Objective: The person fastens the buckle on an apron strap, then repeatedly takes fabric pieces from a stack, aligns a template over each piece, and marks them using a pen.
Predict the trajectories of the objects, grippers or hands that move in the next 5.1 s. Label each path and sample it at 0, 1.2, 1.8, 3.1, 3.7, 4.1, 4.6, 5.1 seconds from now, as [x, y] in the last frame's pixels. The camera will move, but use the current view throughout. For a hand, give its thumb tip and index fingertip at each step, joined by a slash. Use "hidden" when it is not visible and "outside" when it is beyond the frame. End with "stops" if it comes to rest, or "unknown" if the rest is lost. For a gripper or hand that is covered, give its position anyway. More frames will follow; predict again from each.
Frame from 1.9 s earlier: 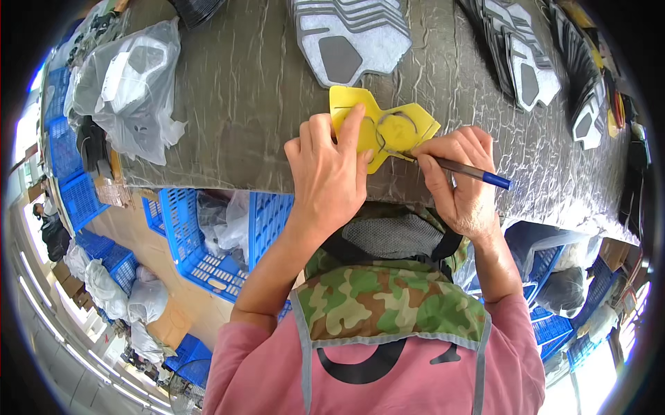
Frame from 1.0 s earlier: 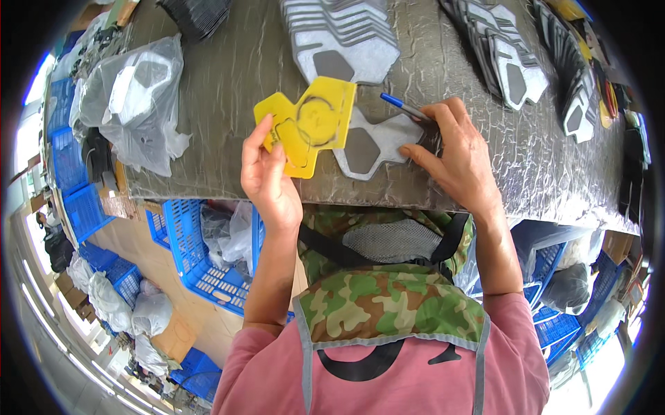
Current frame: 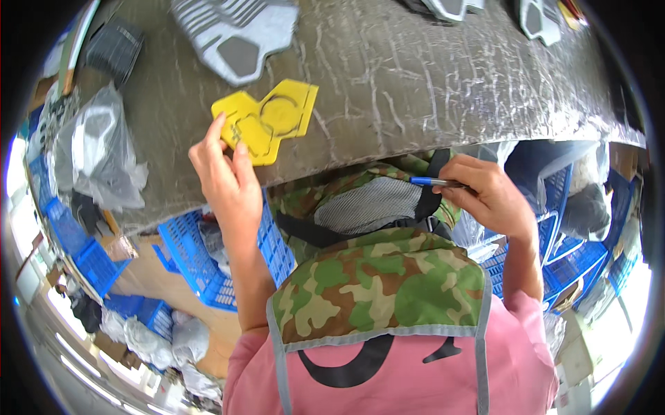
blue-capped pen: [439, 183] [467, 218] [446, 265] [443, 237] [443, 233] [482, 208] [520, 205] [514, 203]
left hand: [238, 147]/[224, 118] [309, 256]/[308, 237] [338, 251]/[347, 229] [393, 254]/[418, 220] [400, 247]/[412, 220] [410, 249]/[411, 218] [411, 247]/[421, 215] [443, 244]/[446, 223]
right hand: [447, 193]/[444, 187] [451, 238]/[455, 223] [449, 266]/[448, 255] [442, 255]/[439, 235] [450, 243]/[443, 231] [466, 228]/[464, 216] [505, 206]/[492, 206] [499, 200]/[490, 204]

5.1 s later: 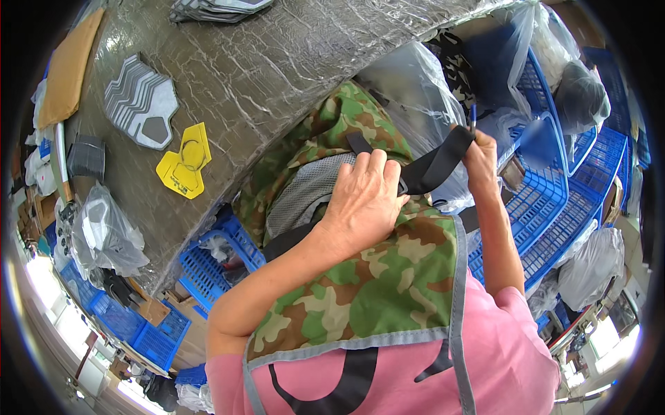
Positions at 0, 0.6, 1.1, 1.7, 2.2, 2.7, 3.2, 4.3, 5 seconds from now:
blue-capped pen: [473, 120] [463, 155] [428, 157] [419, 164] [420, 165] [417, 167] [441, 136] [461, 129] [440, 141]
left hand: [402, 198]/[390, 175] [397, 195]/[384, 174] [395, 195]/[384, 164] [403, 205]/[388, 162] [396, 203]/[386, 161] [389, 204]/[393, 136] [391, 207]/[385, 166] [420, 183]/[423, 171] [400, 181]/[406, 147]
right hand: [454, 126]/[448, 136] [459, 153]/[460, 164] [409, 174]/[401, 160] [400, 174]/[403, 178] [405, 180]/[409, 185] [406, 201]/[393, 168] [424, 157]/[437, 165] [443, 146]/[452, 158] [427, 169]/[416, 145]

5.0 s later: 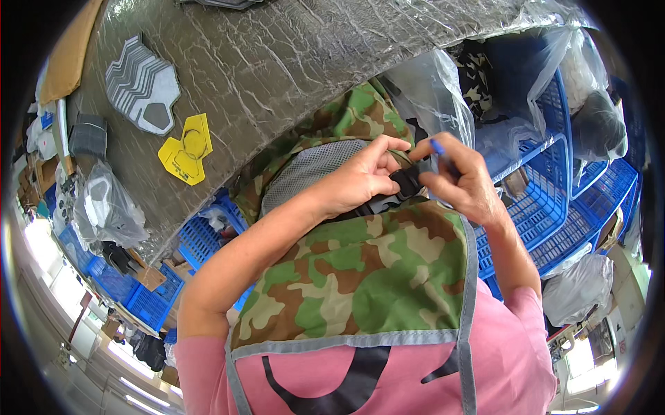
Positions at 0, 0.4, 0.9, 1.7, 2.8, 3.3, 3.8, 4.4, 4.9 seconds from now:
blue-capped pen: [445, 158] [411, 170] [399, 161] [398, 170] [422, 165] [419, 177] [440, 167] [449, 160] [447, 141]
left hand: [397, 191]/[410, 154] [394, 189]/[407, 147] [401, 191]/[409, 147] [401, 191]/[413, 139] [401, 194]/[413, 151] [403, 190]/[415, 154] [408, 190]/[420, 168] [410, 183]/[413, 163] [407, 181]/[408, 174]
right hand: [426, 184]/[419, 157] [416, 201]/[405, 168] [409, 190]/[399, 166] [412, 185]/[404, 170] [416, 187]/[416, 185] [412, 192]/[413, 192] [421, 183]/[427, 188] [419, 180]/[431, 187] [426, 158]/[422, 159]

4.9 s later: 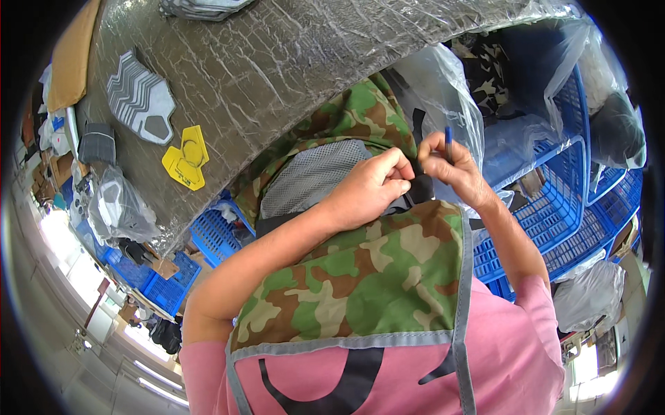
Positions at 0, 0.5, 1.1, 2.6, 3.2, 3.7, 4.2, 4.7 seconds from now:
yellow template: [186, 158] [186, 158] [186, 158] [203, 142] [212, 148] [239, 149] [206, 142] [206, 129]
blue-capped pen: [449, 143] [460, 168] [430, 186] [201, 105] [227, 98] [261, 75] [246, 65] [233, 72]
gray fabric piece: [156, 115] [156, 115] [156, 115] [157, 90] [170, 84] [184, 109] [219, 101] hidden
gray fabric piece: hidden hidden hidden hidden hidden [164, 102] [190, 109] [190, 109]
left hand: [405, 186]/[406, 178] [404, 187]/[408, 175] [399, 211]/[414, 208] [176, 115]/[149, 109] [176, 105]/[150, 102] [178, 117]/[154, 112] [200, 162]/[187, 150] [213, 146]/[195, 133]
right hand: [425, 162]/[421, 162] [445, 170]/[446, 176] [423, 189]/[424, 189] [232, 140]/[204, 101] [235, 111]/[222, 97] [262, 108]/[254, 94] [241, 102]/[231, 89] [233, 92]/[230, 75]

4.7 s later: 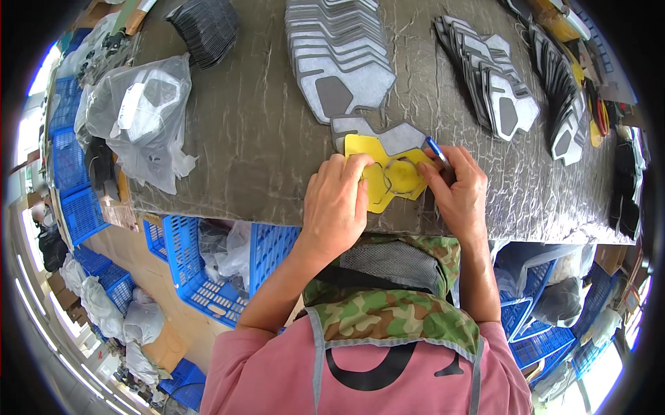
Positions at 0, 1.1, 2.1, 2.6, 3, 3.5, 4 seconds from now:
yellow template: [387, 174] [391, 193] [387, 188] [392, 196] [385, 192] [378, 167] [380, 173]
blue-capped pen: [439, 156] [436, 160] [444, 156] [424, 175] [419, 177] [414, 163] [415, 170]
gray fabric piece: [381, 135] [389, 145] [359, 79] stops
left hand: [361, 184]/[368, 163] [342, 126]/[352, 112] [354, 184]/[357, 147] [366, 205]/[376, 180] [361, 211]/[371, 183] [357, 182]/[362, 160] [358, 187]/[364, 161]
right hand: [424, 167]/[432, 153] [422, 194]/[436, 170] [422, 183]/[435, 164] [421, 214]/[428, 171] [415, 210]/[424, 172] [404, 193]/[420, 160] [406, 200]/[420, 165]

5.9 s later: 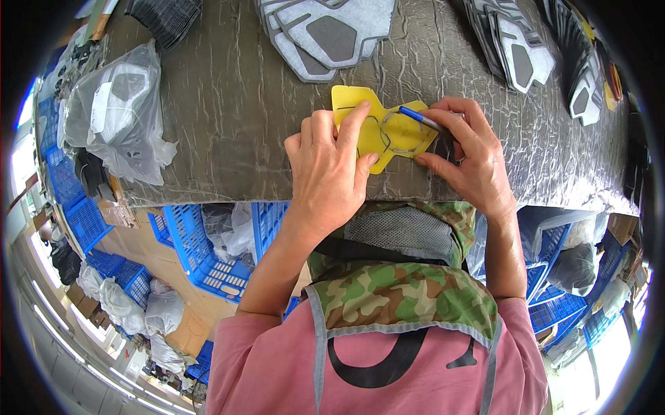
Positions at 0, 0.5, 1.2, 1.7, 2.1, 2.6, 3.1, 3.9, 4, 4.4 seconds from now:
blue-capped pen: [422, 119] [420, 120] [419, 122] [416, 125] [416, 126] [418, 123] [520, 133] [453, 120] [444, 123] [464, 118]
right hand: [425, 158]/[428, 114] [426, 158]/[427, 115] [425, 159]/[427, 115] [425, 161]/[426, 117] [425, 162]/[427, 117] [427, 161]/[427, 116] [488, 120]/[472, 120] [421, 110]/[425, 108] [414, 116]/[418, 114] [434, 110]/[441, 109]

